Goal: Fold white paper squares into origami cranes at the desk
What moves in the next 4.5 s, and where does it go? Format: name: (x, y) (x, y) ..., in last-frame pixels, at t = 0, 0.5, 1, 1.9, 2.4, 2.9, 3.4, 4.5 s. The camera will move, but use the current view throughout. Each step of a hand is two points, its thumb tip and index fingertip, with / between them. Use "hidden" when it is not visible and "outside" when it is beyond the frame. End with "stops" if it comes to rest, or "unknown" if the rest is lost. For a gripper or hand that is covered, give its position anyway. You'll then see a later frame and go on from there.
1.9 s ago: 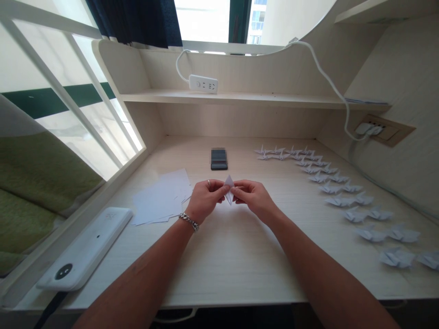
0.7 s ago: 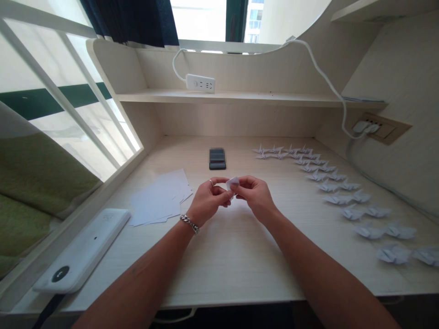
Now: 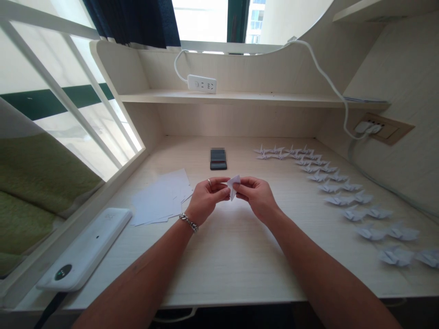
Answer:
partly folded white origami paper: (233, 186) (232, 188) (230, 189) (229, 195) (231, 189) (230, 185) (231, 192) (227, 182)
left hand: (233, 190)/(231, 180) (234, 190)/(230, 182) (235, 191)/(226, 184) (228, 188)/(228, 185) (231, 187)/(227, 183) (231, 188)/(227, 190) (229, 188)/(225, 190) (230, 185)/(225, 183)
right hand: (234, 183)/(233, 182) (232, 186)/(231, 182) (230, 187)/(230, 184) (233, 189)/(231, 187) (230, 189)/(235, 183) (234, 182)/(235, 184) (231, 188)/(231, 190) (228, 190)/(226, 185)

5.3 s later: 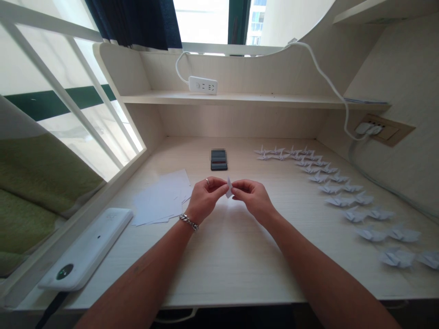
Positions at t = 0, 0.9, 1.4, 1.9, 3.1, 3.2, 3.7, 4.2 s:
partly folded white origami paper: (229, 189) (230, 196) (231, 196) (231, 198) (227, 197) (227, 196) (225, 191) (223, 197)
right hand: (230, 189)/(229, 187) (230, 186)/(231, 186) (232, 186)/(232, 184) (232, 187)/(235, 183) (224, 196)/(228, 202) stops

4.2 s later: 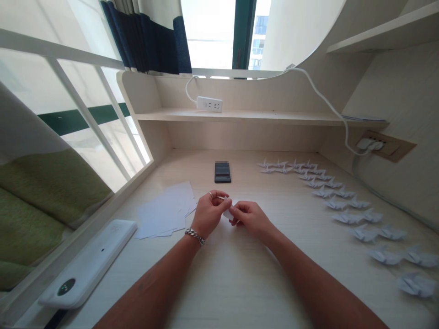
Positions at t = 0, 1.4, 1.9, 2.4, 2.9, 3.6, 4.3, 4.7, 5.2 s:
partly folded white origami paper: (228, 211) (233, 198) (233, 198) (233, 199) (233, 201) (227, 207) (225, 203) (227, 200) (227, 200)
left hand: (233, 199)/(227, 197) (236, 202)/(233, 190) (236, 203)/(232, 190) (235, 203)/(230, 193) (235, 203)/(232, 197) (232, 198)/(230, 201) (226, 191)/(223, 194) (233, 201)/(227, 197) (232, 199)/(225, 192)
right hand: (227, 208)/(231, 218) (235, 200)/(235, 190) (235, 201)/(235, 194) (234, 201)/(235, 196) (232, 204)/(235, 201) (229, 211)/(231, 209) (228, 214)/(227, 211) (233, 212)/(228, 209) (228, 212)/(233, 210)

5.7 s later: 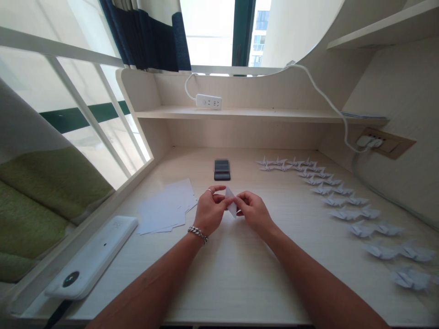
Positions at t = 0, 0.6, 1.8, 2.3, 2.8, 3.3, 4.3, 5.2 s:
left hand: (234, 198)/(226, 189) (234, 199)/(226, 192) (230, 192)/(229, 199) (231, 195)/(231, 191) (231, 194)/(231, 192) (232, 198)/(230, 194) (236, 200)/(230, 194) (235, 199)/(232, 205)
right hand: (232, 197)/(234, 203) (232, 197)/(234, 203) (228, 201)/(230, 207) (235, 198)/(237, 193) (237, 198)/(237, 195) (233, 201)/(236, 197) (233, 196)/(229, 200) (232, 198)/(234, 194)

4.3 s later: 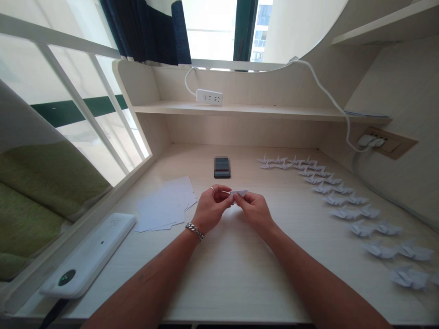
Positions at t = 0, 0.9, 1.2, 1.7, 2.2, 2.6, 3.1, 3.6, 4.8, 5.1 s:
partly folded white origami paper: (237, 196) (237, 201) (232, 197) (233, 198) (231, 196) (230, 198) (233, 194) (229, 192) (234, 201) (234, 203)
left hand: (237, 198)/(230, 192) (236, 197)/(233, 203) (231, 194)/(229, 201) (235, 195)/(231, 202) (235, 195)/(232, 200) (232, 192)/(227, 199) (228, 188)/(227, 192) (230, 190)/(226, 188) (237, 199)/(233, 196) (236, 200)/(234, 198)
right hand: (234, 194)/(230, 198) (233, 196)/(235, 193) (233, 195)/(233, 200) (234, 194)/(235, 202) (230, 198)/(234, 206) (232, 197)/(234, 199) (237, 194)/(238, 193) (244, 187)/(244, 186) (235, 199)/(235, 195) (234, 200)/(233, 198)

